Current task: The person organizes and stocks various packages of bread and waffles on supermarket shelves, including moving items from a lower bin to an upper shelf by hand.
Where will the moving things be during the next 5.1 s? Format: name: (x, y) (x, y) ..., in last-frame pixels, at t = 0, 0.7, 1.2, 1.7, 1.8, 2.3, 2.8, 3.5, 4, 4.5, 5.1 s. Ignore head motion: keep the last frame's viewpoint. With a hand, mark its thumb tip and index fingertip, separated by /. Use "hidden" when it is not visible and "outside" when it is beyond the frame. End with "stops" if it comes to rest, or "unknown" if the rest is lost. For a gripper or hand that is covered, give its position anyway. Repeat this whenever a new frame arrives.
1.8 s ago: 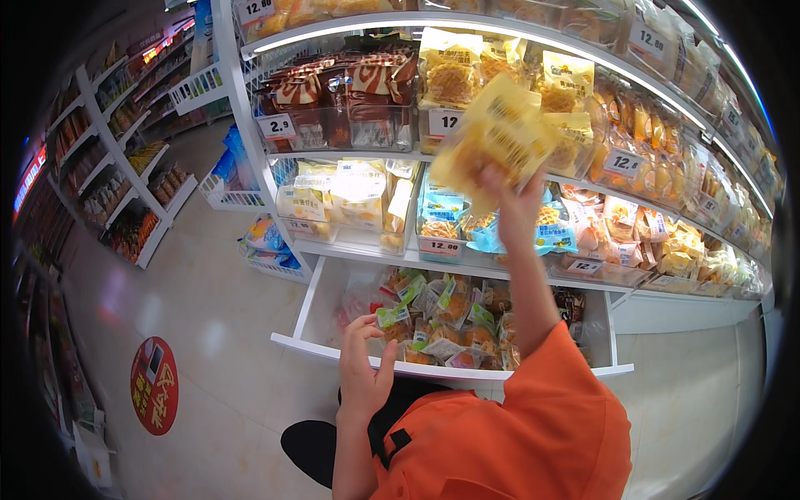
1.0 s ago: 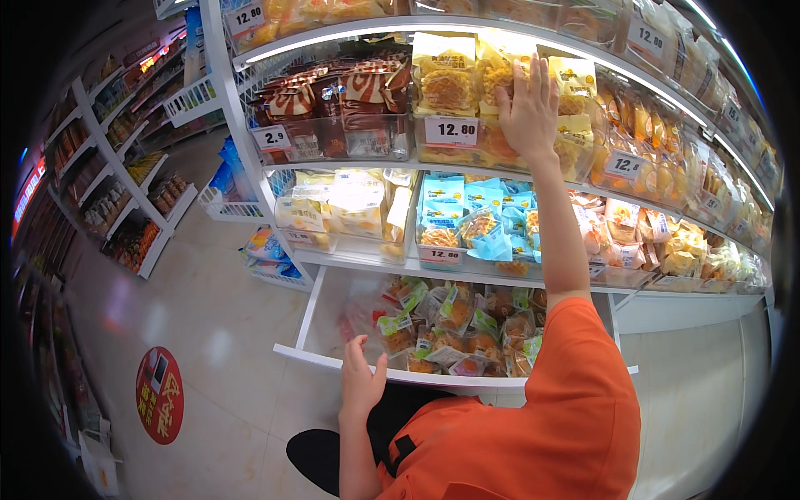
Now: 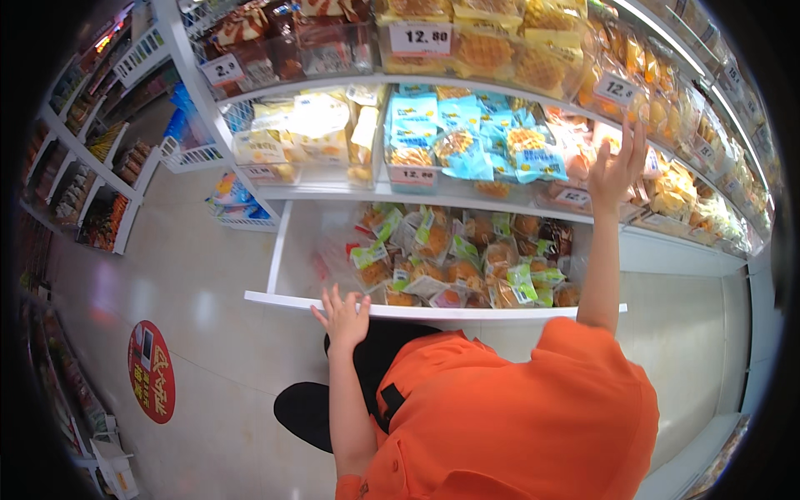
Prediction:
white storage drawer: (432, 260) (450, 264) (450, 253) (433, 238) (438, 242) (426, 271) stops
green and clear bun package: hidden hidden hidden hidden hidden (425, 280) (425, 280) (429, 279) (422, 277) (413, 237) (429, 231)
green and clear bun package: hidden hidden hidden hidden hidden (428, 244) (412, 239) (396, 239) stops
left hand: (367, 301)/(358, 299) (359, 284)/(356, 281) (365, 257)/(354, 267) (370, 256)/(358, 264) (366, 264)/(354, 272) (417, 264)/(421, 244) (391, 234)/(386, 236) (423, 280)/(428, 263) (406, 272)/(410, 270) (396, 229)/(387, 227) (411, 232)/(406, 229)
right hand: (604, 140)/(626, 124) (579, 272)/(579, 280) (581, 252)/(581, 260) (570, 257)/(574, 267) (565, 266)/(568, 274) (570, 313)/(573, 317) (572, 315)/(574, 320) (572, 310)/(574, 313) stops

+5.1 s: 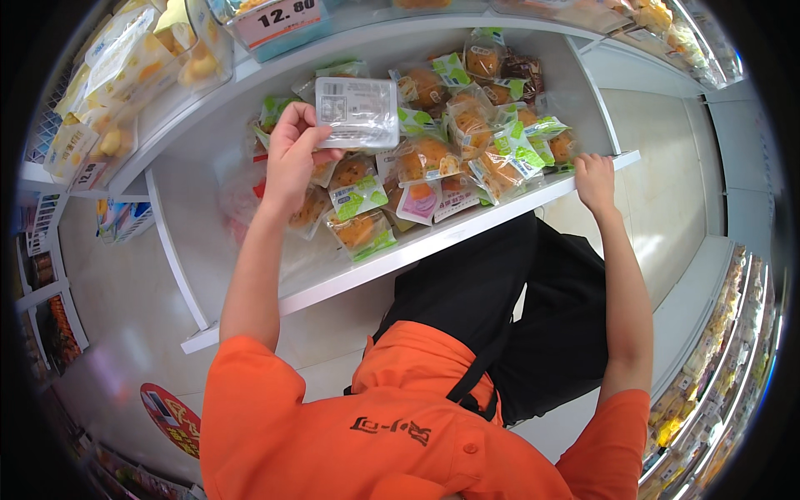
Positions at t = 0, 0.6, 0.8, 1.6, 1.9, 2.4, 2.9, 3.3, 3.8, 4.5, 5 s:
green and clear bun package: (356, 112) (447, 182) (442, 159) (466, 166) (474, 168) (465, 184) (470, 186) stops
left hand: (326, 126)/(316, 124) (414, 223)/(402, 205) (424, 229)/(422, 226) (446, 239)/(427, 214) (447, 224)/(417, 195) (452, 236)/(428, 155) (451, 241)/(430, 168) (452, 243)/(431, 174) (451, 244)/(434, 180) (442, 210)/(410, 197) (448, 215)/(418, 195)
right hand: (576, 159)/(575, 161) (497, 141)/(435, 182) (502, 134)/(452, 152) (484, 222)/(483, 157) (486, 236)/(492, 219) (480, 247)/(500, 229) (478, 252)/(481, 201) (479, 251)/(482, 197) (477, 253)/(481, 205) (496, 219)/(480, 203) (483, 235)/(479, 202)

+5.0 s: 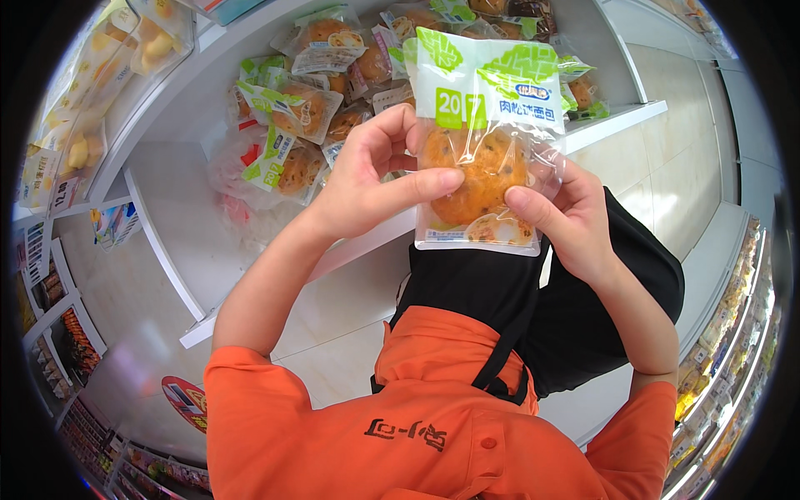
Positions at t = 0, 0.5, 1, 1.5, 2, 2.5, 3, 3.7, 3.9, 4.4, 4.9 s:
green and clear bun package: (488, 146) (490, 155) (487, 156) (468, 166) (473, 160) (478, 153) (479, 138) (467, 157) (473, 129) (469, 145) (481, 141)
left hand: (462, 180)/(422, 154) (466, 188)/(413, 152) (464, 176)/(412, 154) (462, 246)/(441, 118) (457, 265)/(440, 108) (457, 260)/(439, 107) (458, 223)/(444, 104) (466, 195)/(459, 131) (449, 182)/(441, 92) (447, 189)/(469, 108) (457, 192)/(442, 116)
right hand: (507, 203)/(500, 160) (495, 221)/(495, 167) (497, 217)/(535, 215) (533, 170)/(508, 197) (518, 175)/(505, 188) (528, 166)/(502, 173) (556, 151)/(508, 149) (512, 198)/(498, 168) (497, 215)/(498, 182) (506, 200)/(505, 131) (543, 147)/(496, 138)

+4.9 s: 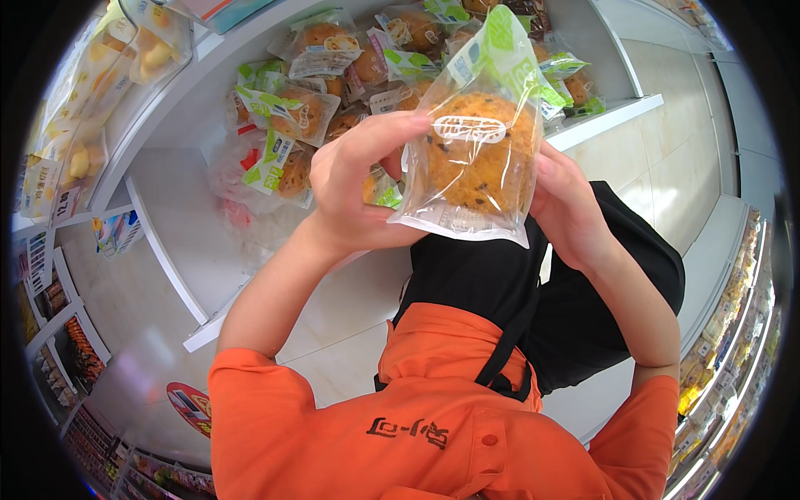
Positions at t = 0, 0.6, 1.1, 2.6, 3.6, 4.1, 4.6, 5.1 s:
white storage drawer: (376, 150) (376, 150) (376, 150) (376, 150) (424, 94) (407, 62) (408, 40) (392, 46)
green and clear bun package: (475, 140) (462, 127) (462, 132) (425, 81) (425, 81) hidden hidden hidden
left hand: (452, 192)/(433, 117) (455, 192)/(422, 82) (470, 201)/(391, 77) (369, 106)/(378, 99) (200, 157)/(151, 144) (224, 145)/(163, 149) (237, 91)/(147, 117) (229, 70)/(144, 104)
right hand: (536, 145)/(490, 137) (530, 144)/(512, 141) (510, 179)/(524, 168) (529, 159)/(538, 134) (508, 146)/(513, 118) (486, 140)/(495, 77) (525, 156)/(532, 98) (584, 173)/(582, 136)

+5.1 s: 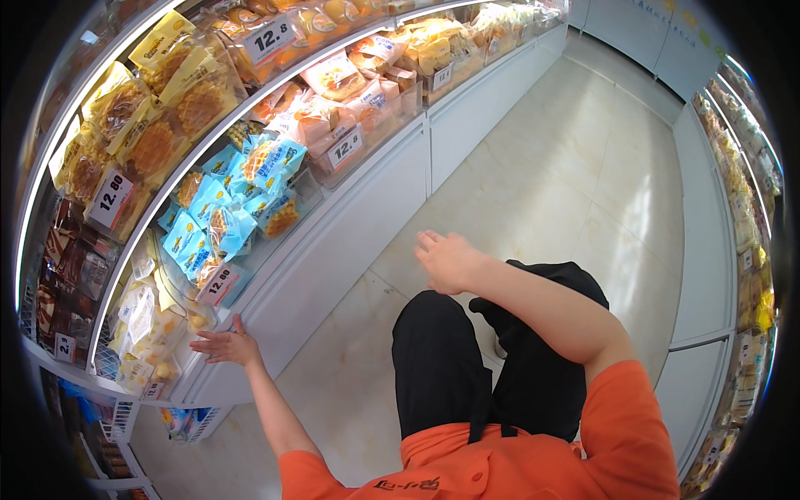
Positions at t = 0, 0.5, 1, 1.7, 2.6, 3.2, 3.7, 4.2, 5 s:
left hand: (236, 312)/(196, 334) (263, 308)/(210, 321) (274, 292)/(221, 319) (297, 278)/(282, 299) (304, 171)/(283, 142) (335, 114)/(307, 123) (315, 141)/(293, 118) (244, 234)/(213, 231) (176, 251)/(175, 256)
right hand: (437, 275)/(426, 253) (373, 164)/(369, 137) (346, 148)/(345, 124) (348, 146)/(346, 120) (343, 123)/(346, 115) (336, 119)/(351, 116) (309, 137)/(314, 130) (311, 145)/(293, 127) (307, 155)/(290, 134)

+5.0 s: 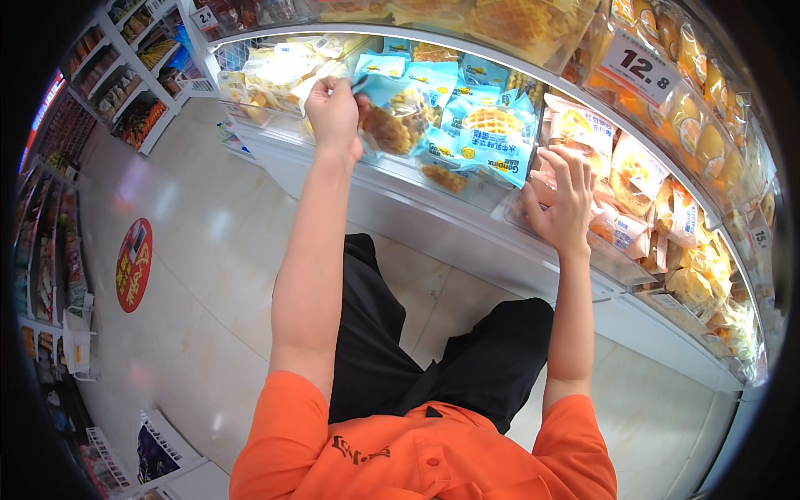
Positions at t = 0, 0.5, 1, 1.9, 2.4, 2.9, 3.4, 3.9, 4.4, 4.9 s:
blue waffle package: (392, 119) (410, 116) (416, 121) (395, 116) (407, 129) stops
blue waffle package: (491, 134) (491, 134) (491, 134) (436, 150) (372, 94) (354, 72) (356, 83) (348, 80) stops
blue waffle package: hidden hidden hidden hidden hidden hidden hidden (424, 76) (402, 71) (438, 80)
left hand: (350, 78)/(344, 80) (402, 81)/(389, 68) (425, 116)/(391, 88) (387, 129)/(374, 79) (368, 108)/(350, 81) (335, 83)/(316, 64) (376, 106)/(334, 71) (402, 122)/(401, 111) (421, 126)/(399, 105) (395, 103)/(371, 75)
right hand: (530, 184)/(545, 153) (529, 184)/(546, 152) (526, 182)/(543, 148) (468, 88)/(489, 114) (396, 55)/(397, 53) (351, 78)/(377, 72) (448, 43)/(460, 40) (420, 69)/(425, 68) (414, 72)/(416, 73) (471, 72)/(473, 72)

